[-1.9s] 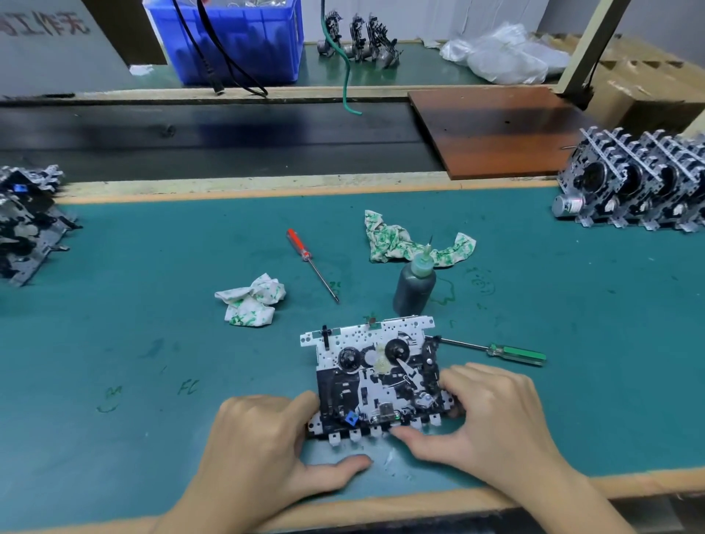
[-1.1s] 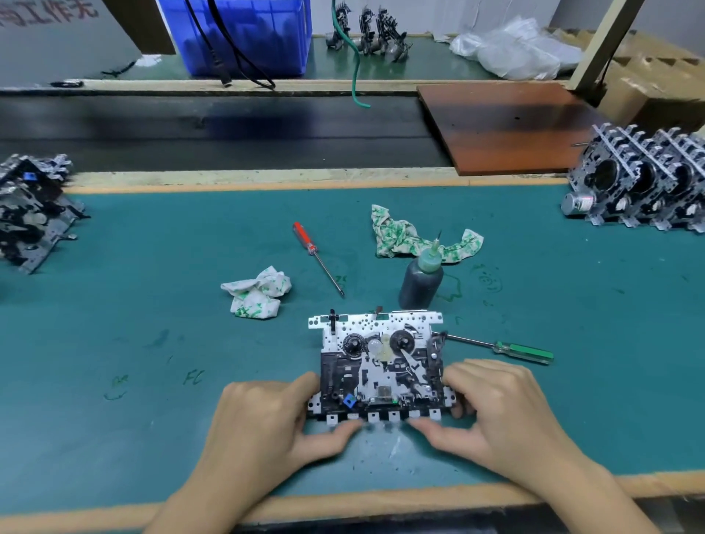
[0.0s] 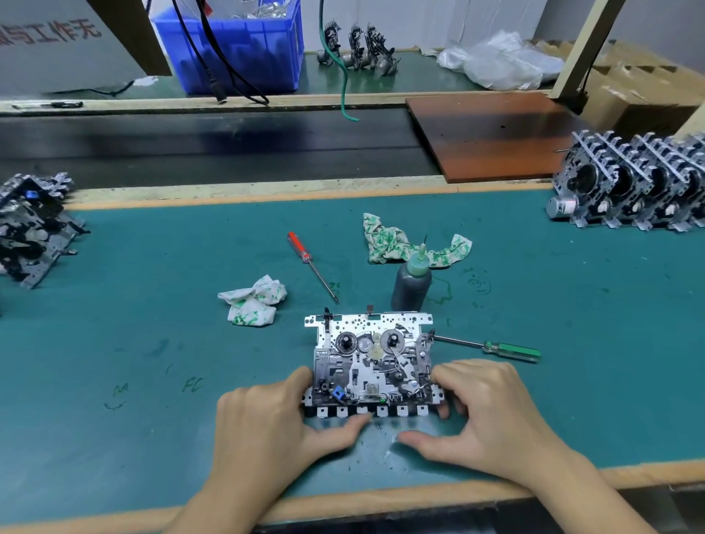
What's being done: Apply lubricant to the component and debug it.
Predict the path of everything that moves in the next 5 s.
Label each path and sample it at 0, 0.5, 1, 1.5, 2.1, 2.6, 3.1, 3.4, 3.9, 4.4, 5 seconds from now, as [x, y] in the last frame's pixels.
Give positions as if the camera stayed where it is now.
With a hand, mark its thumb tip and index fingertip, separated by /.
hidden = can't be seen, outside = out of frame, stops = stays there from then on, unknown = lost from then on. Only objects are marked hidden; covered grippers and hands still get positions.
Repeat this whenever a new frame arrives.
cassette tape mechanism: [372, 364] [373, 361] [370, 365] [359, 351] [381, 348] stops
left hand: [369, 413]/[303, 419] [379, 439]/[315, 417] [369, 424]/[306, 423] [313, 315]/[269, 372] [395, 328]/[399, 323] [385, 324]/[400, 321] [391, 328]/[402, 321] [385, 324]/[402, 314] [384, 324]/[401, 316] [383, 324]/[399, 318] [390, 324]/[402, 311]
right hand: [397, 430]/[453, 415] [394, 414]/[451, 399] [397, 404]/[447, 403] [397, 304]/[431, 375] [374, 359]/[382, 322] [374, 362]/[382, 328] [384, 383]/[389, 318] [408, 363]/[412, 354] [371, 367]/[373, 309] [371, 366]/[379, 332] [409, 336]/[409, 316]

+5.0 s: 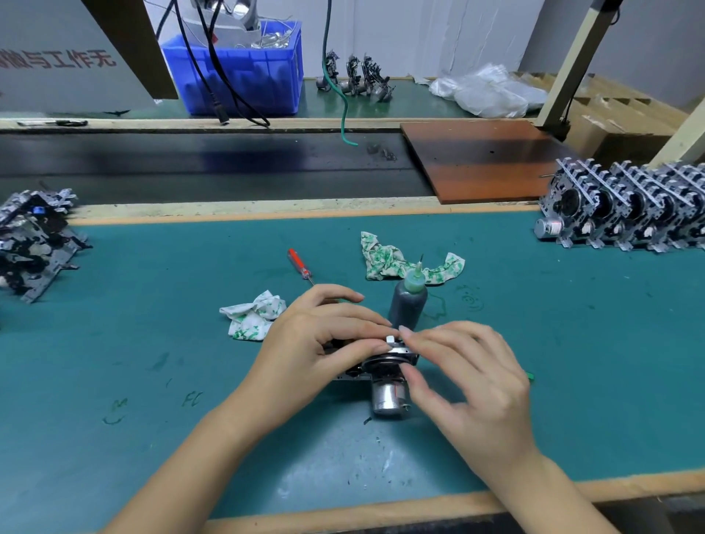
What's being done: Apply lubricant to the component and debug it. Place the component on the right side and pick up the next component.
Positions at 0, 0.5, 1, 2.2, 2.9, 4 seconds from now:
cassette tape mechanism: [379, 364] [374, 365] [447, 345] outside outside hidden
cassette tape mechanism: [33, 248] [33, 248] hidden hidden hidden outside
left hand: [389, 338]/[400, 325] [378, 333]/[370, 328] [442, 309]/[438, 306] outside outside [39, 265]/outside
right hand: [407, 350]/[407, 331] [365, 341]/[394, 331] [450, 325]/[491, 327] outside outside [97, 265]/[77, 232]

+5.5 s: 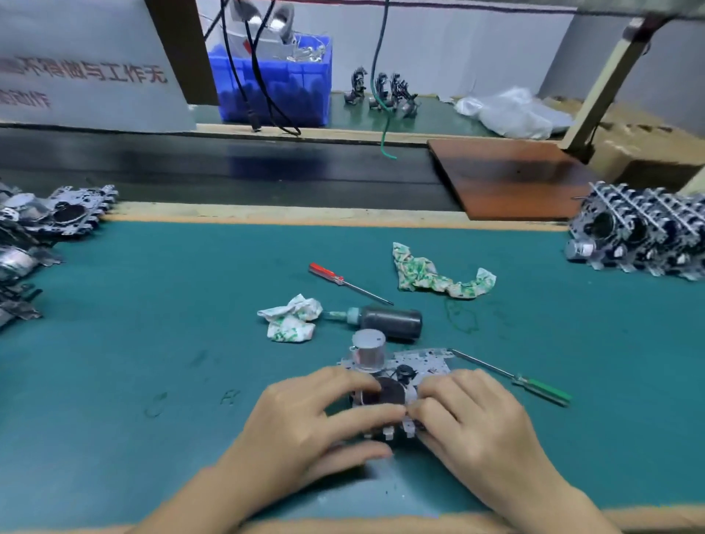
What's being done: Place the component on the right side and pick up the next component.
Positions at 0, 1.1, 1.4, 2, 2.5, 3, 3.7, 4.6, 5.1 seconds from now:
cassette tape mechanism: [394, 391] [418, 403] [419, 402] [413, 404] [407, 362] [344, 313] [374, 347] stops
dark lubricant bottle with green nozzle: [386, 323] [386, 323] [386, 323] [386, 323] [395, 327] [404, 331] [507, 292] [478, 299] [471, 279]
left hand: [396, 440]/[402, 391] [404, 469]/[388, 350] [413, 479]/[396, 342] [402, 466]/[397, 342] [349, 309]/[431, 329] [318, 265]/[386, 283] [344, 294]/[408, 317] [338, 298]/[405, 321] [333, 295]/[405, 324]
right hand: [411, 391]/[422, 400] [439, 398]/[431, 386] [458, 382]/[443, 371] [430, 451]/[399, 335] [434, 410]/[356, 380] [385, 340]/[384, 301] [525, 257]/[493, 279] [471, 266]/[474, 302] [472, 271]/[469, 273]

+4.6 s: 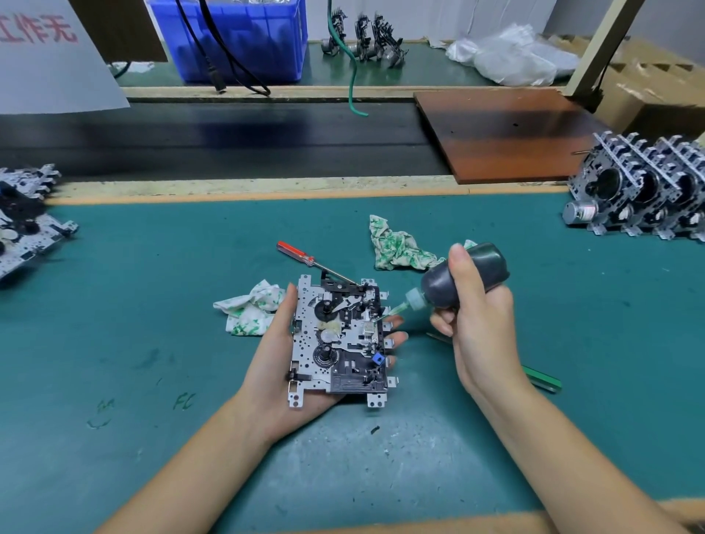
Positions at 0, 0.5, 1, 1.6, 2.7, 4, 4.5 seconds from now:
dark lubricant bottle with green nozzle: [458, 279] [448, 258] [405, 278] stops
green-handled screwdriver: [532, 375] [532, 375] [532, 375] hidden hidden [486, 409] [492, 405]
left hand: [300, 284]/[377, 307] [293, 281]/[377, 309] [292, 280]/[376, 306] [307, 286]/[382, 316] [312, 285]/[383, 318] [312, 287]/[380, 315] [287, 278]/[377, 316]
right hand: [446, 243]/[452, 284] [444, 250]/[447, 250] [391, 285]/[403, 249] [415, 302]/[430, 314] [371, 349]/[396, 403] [375, 347]/[441, 395] [406, 318]/[440, 373]

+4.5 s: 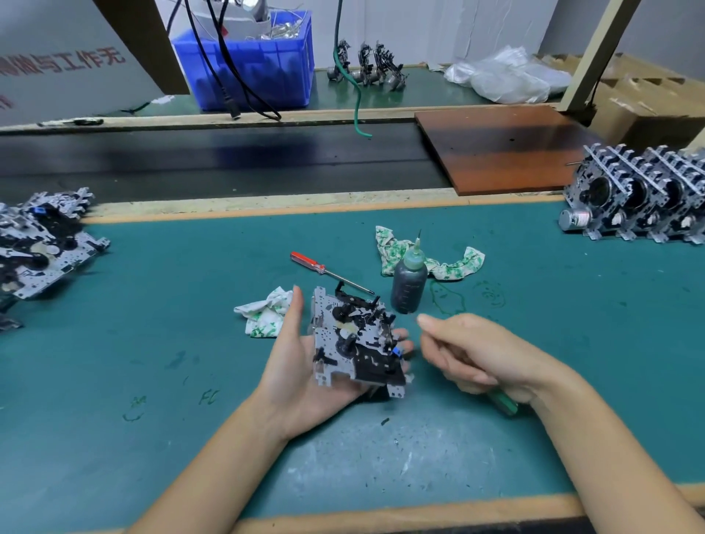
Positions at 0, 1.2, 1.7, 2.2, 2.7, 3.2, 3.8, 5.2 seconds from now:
cassette tape mechanism: [356, 341] [392, 365] [389, 368] [390, 367] [396, 369] [395, 374] stops
green-handled screwdriver: [492, 394] [501, 341] stops
left hand: [302, 283]/[385, 318] [379, 400]/[322, 402] [390, 422]/[320, 422] [394, 438]/[326, 416] [385, 439]/[320, 423] [392, 458]/[318, 430] [374, 422]/[315, 426] [379, 399]/[316, 418]
right hand: [411, 317]/[444, 366] [421, 408]/[462, 388] [414, 423]/[464, 407] [417, 411]/[466, 401] [422, 412]/[470, 409] [423, 417]/[476, 415] [423, 429]/[475, 420] [428, 435]/[481, 421]

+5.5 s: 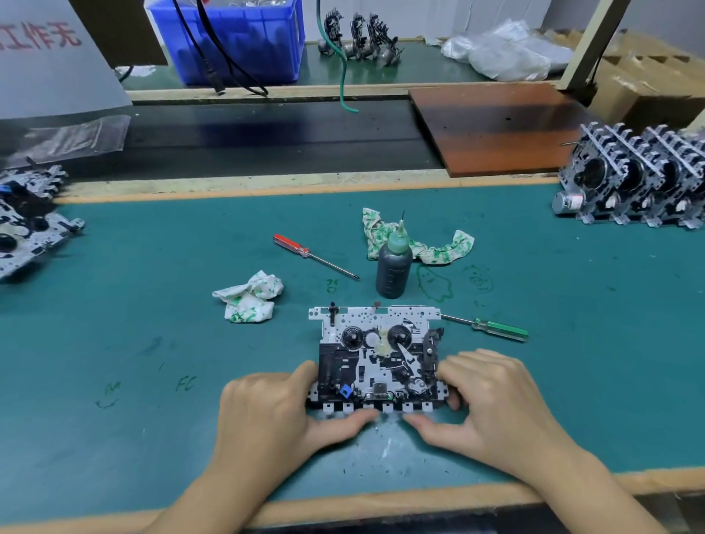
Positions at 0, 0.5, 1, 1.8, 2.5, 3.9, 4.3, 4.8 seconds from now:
cassette tape mechanism: [377, 360] [382, 367] [367, 359] [367, 372] [379, 370] stops
left hand: [378, 400]/[299, 410] [380, 456]/[307, 424] [355, 385]/[285, 406] [347, 339]/[339, 314] [384, 341]/[397, 348] [387, 347]/[398, 351] [388, 345]/[398, 350] [389, 341]/[401, 348]
right hand: [405, 413]/[459, 406] [397, 416]/[464, 401] [394, 408]/[454, 406] [400, 409]/[396, 335] [389, 389]/[382, 347] [376, 397]/[376, 350] [379, 397]/[387, 355] [385, 389]/[388, 352]

